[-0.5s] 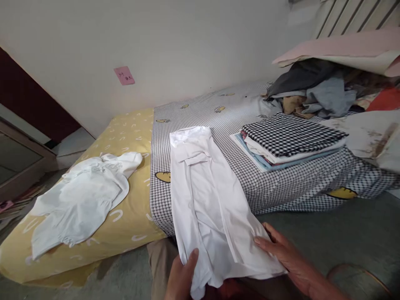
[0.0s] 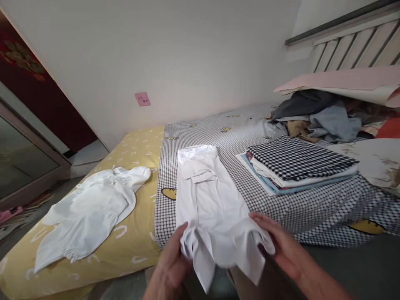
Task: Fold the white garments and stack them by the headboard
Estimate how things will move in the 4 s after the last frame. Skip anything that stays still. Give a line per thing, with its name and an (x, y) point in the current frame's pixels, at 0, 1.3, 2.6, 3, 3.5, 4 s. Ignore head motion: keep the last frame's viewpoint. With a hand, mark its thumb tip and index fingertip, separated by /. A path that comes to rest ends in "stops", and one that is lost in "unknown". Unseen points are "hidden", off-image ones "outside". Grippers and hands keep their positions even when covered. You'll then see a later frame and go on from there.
white button-up shirt: (212, 208) (206, 189) stops
left hand: (191, 223)/(195, 223) (202, 193)/(201, 184) (200, 191)/(197, 184) (199, 190)/(197, 185) (197, 190)/(196, 184) (200, 192)/(194, 182)

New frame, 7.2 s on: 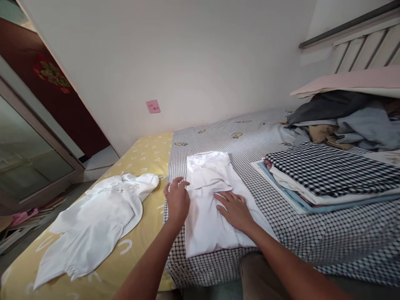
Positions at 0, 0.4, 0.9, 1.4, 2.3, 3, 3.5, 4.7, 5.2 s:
left hand: (182, 190)/(190, 184) (220, 206)/(220, 193) (223, 204)/(219, 192) stops
right hand: (219, 205)/(215, 196) (222, 206)/(215, 196) (245, 189)/(237, 185) (257, 188)/(250, 186) (275, 226)/(277, 244) (290, 216)/(283, 215) (231, 210)/(227, 196) (232, 211)/(226, 201) (232, 212)/(226, 201)

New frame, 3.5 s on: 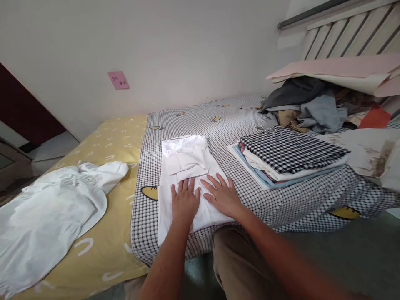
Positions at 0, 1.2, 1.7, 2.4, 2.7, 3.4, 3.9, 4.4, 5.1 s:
left hand: (197, 188)/(192, 178) (160, 247)/(157, 236) (171, 243)/(163, 229) (167, 228)/(170, 242) (164, 228)/(167, 244) (126, 247)/(135, 251) (189, 218)/(188, 201) (173, 216)/(173, 201) (172, 216)/(170, 201)

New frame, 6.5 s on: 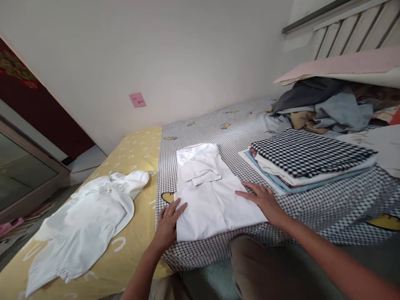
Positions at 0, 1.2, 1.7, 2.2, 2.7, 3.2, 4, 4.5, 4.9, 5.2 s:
white button-up shirt: (209, 194) (212, 217) (204, 190) (202, 192) (198, 192) stops
left hand: (176, 223)/(185, 205) (187, 244)/(192, 238) (172, 178)/(181, 183) (181, 187)/(178, 185) (174, 192)/(175, 192) (204, 195)/(202, 184) stops
right hand: (252, 198)/(236, 192) (255, 228)/(246, 222) (223, 168)/(220, 170) (218, 172)/(217, 170) (217, 171)/(218, 169) (217, 169)/(217, 169) (210, 203)/(205, 191) (233, 185)/(230, 173) (203, 179)/(203, 170) (204, 171)/(205, 164)

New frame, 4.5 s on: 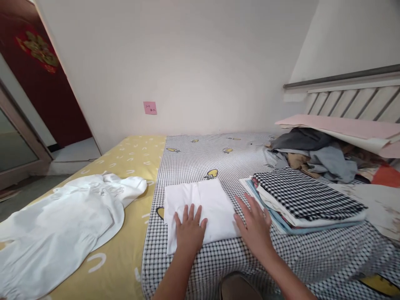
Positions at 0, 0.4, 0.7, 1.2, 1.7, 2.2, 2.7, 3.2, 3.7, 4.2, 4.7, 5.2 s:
left hand: (204, 219)/(200, 207) (203, 219)/(200, 206) (202, 219)/(200, 207) (203, 218)/(199, 206) (204, 218)/(199, 206) (204, 220)/(199, 210) (186, 255)/(182, 234) (157, 265)/(155, 259) (164, 229)/(168, 231) (168, 239)/(172, 262) (174, 240)/(166, 257) (147, 239)/(153, 253)
right hand: (237, 213)/(234, 199) (203, 199)/(204, 190) (205, 191)/(206, 183) (220, 212)/(218, 202) (211, 213)/(206, 196) (199, 214)/(195, 207) stops

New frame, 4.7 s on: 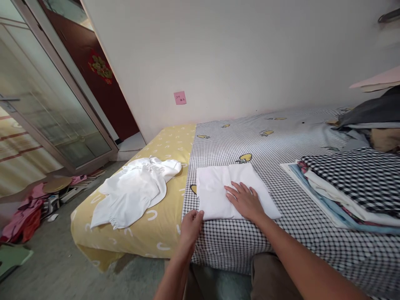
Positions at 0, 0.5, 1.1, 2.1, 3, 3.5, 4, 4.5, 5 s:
left hand: (206, 209)/(200, 221) (184, 204)/(189, 215) (219, 191)/(214, 183) (212, 175)/(206, 169) (205, 193)/(200, 185) stops

